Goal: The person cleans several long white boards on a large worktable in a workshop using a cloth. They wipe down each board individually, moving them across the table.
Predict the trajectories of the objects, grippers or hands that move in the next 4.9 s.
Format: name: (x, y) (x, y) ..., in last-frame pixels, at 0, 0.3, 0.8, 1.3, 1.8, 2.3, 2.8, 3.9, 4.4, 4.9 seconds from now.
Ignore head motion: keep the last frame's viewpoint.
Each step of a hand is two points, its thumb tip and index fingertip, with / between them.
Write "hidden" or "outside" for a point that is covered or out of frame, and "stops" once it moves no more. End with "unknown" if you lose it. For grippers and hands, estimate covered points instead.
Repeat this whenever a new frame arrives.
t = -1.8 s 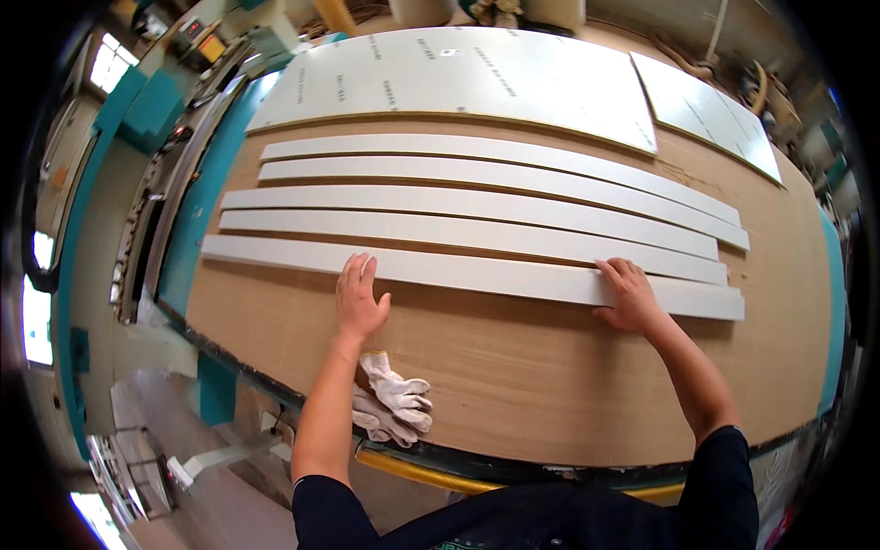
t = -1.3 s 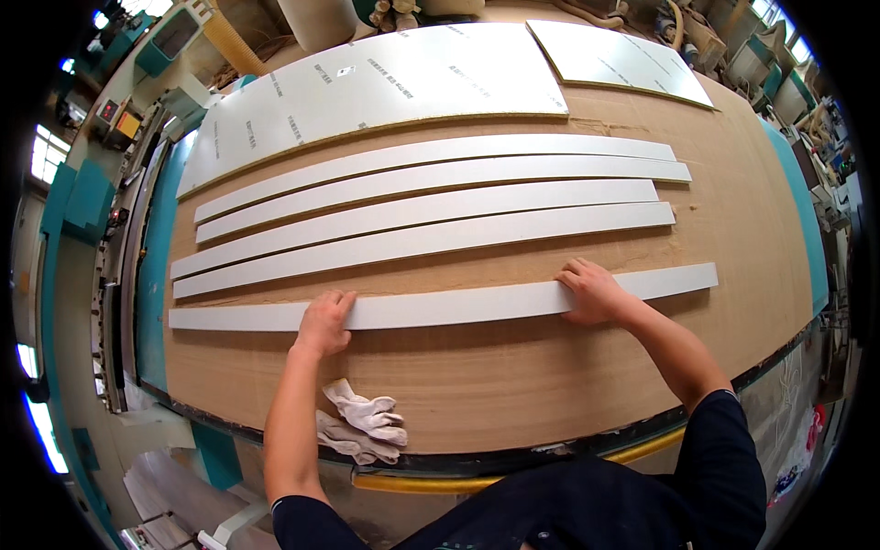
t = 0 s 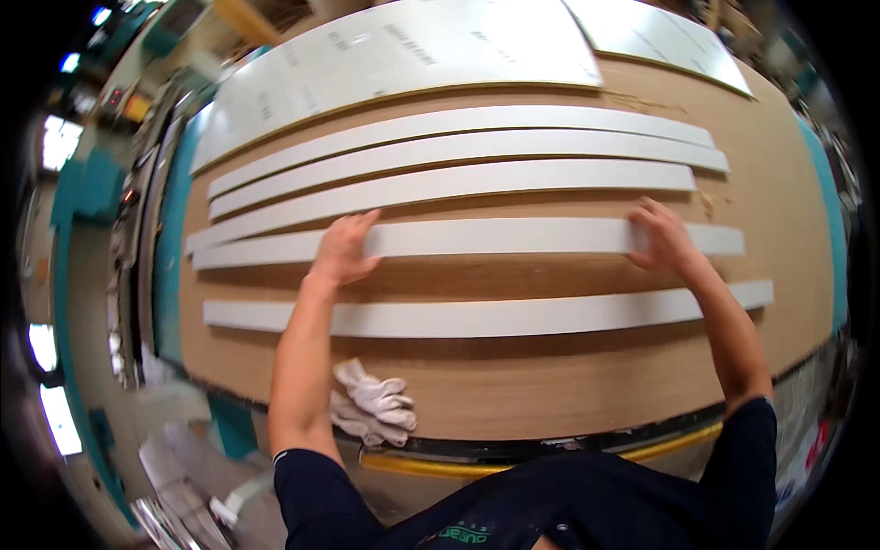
long white board: (481, 235) (433, 290) (452, 317) (473, 320) (430, 321) (430, 321) hidden hidden hidden hidden
long white board: (454, 180) (454, 180) (454, 180) (454, 180) (420, 221) (434, 278) (446, 312) (445, 320) (520, 315) (520, 315)
long white board: (474, 144) (474, 144) (474, 144) (474, 144) (474, 144) (474, 144) (474, 144) (446, 164) (557, 218) (462, 289)
left hand: (377, 256)/(377, 214) (395, 307)/(392, 262) (370, 335)/(371, 293) (372, 333)/(384, 292) (398, 313)/(382, 262) (398, 291)/(407, 261) (383, 341)/(384, 288) (380, 338)/(398, 293) (411, 263)/(407, 210) (389, 296)/(408, 250)
right hand: (635, 250)/(638, 221) (684, 304)/(687, 270) (673, 327)/(668, 283) (590, 223)/(580, 175) (613, 245)/(612, 213) (709, 314)/(714, 283) (691, 322)/(690, 280) (569, 177)/(562, 153) (637, 248)/(634, 211) (656, 312)/(653, 273)

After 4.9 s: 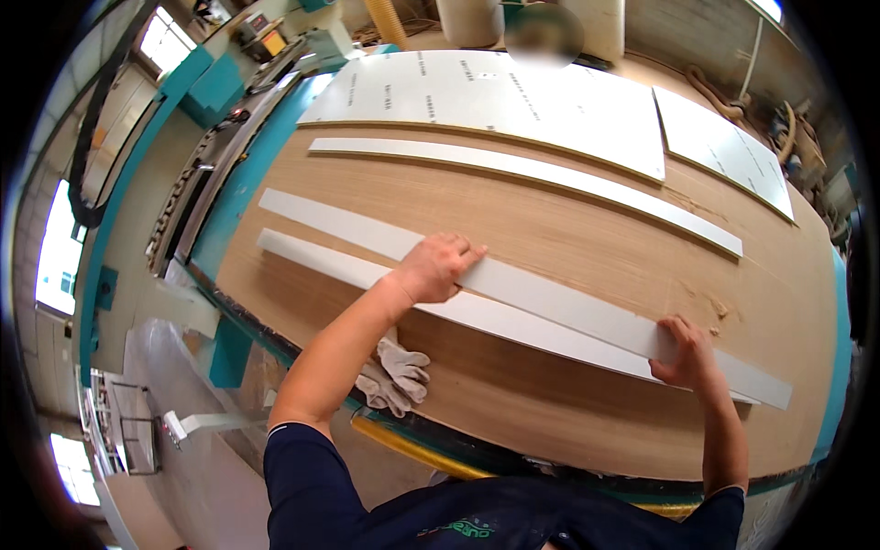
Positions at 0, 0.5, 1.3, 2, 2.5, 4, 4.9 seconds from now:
long white board: (516, 287) (510, 325) (549, 336) (449, 302) (449, 302) hidden hidden
long white board: (529, 169) (529, 169) (529, 169) (509, 168) (428, 246) (453, 322) (467, 463)
left hand: (451, 280)/(481, 248) (446, 334)/(449, 275) (526, 448)/(556, 424) (494, 374)/(489, 340) (488, 232)/(497, 242) (577, 325)/(588, 334) (555, 441)/(561, 441)
right hand: (655, 359)/(661, 327) (554, 373)/(564, 317) (746, 364)/(761, 350) (643, 230)/(641, 211) (656, 364)/(665, 333) (611, 317)/(601, 335) (585, 470)/(573, 452)

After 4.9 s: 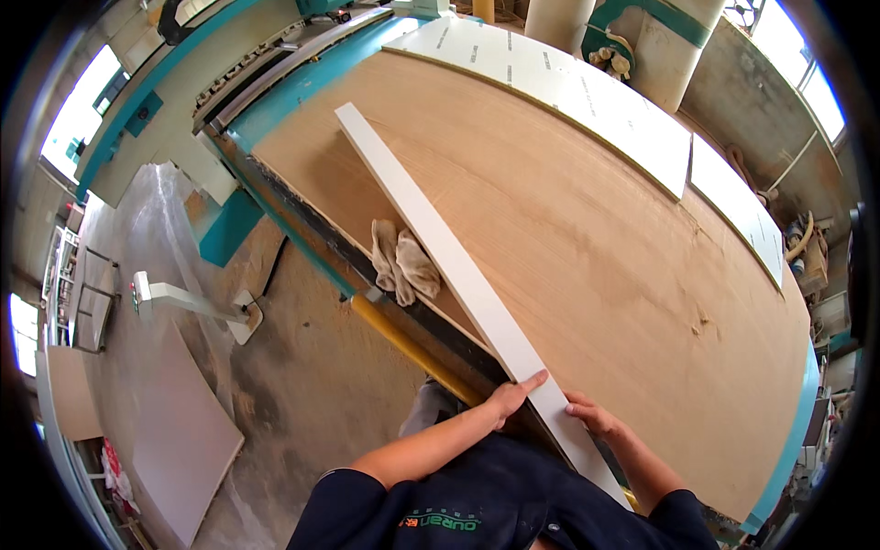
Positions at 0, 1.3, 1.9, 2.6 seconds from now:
long white board: (492, 319) (521, 361) (552, 433) (578, 472)
left hand: (543, 373)/(541, 384) (576, 424)/(562, 414) (508, 400)/(524, 391) (552, 421)/(564, 407)
right hand: (567, 407)/(552, 395) (602, 447)/(587, 436) (611, 512)/(595, 489) outside/(616, 524)

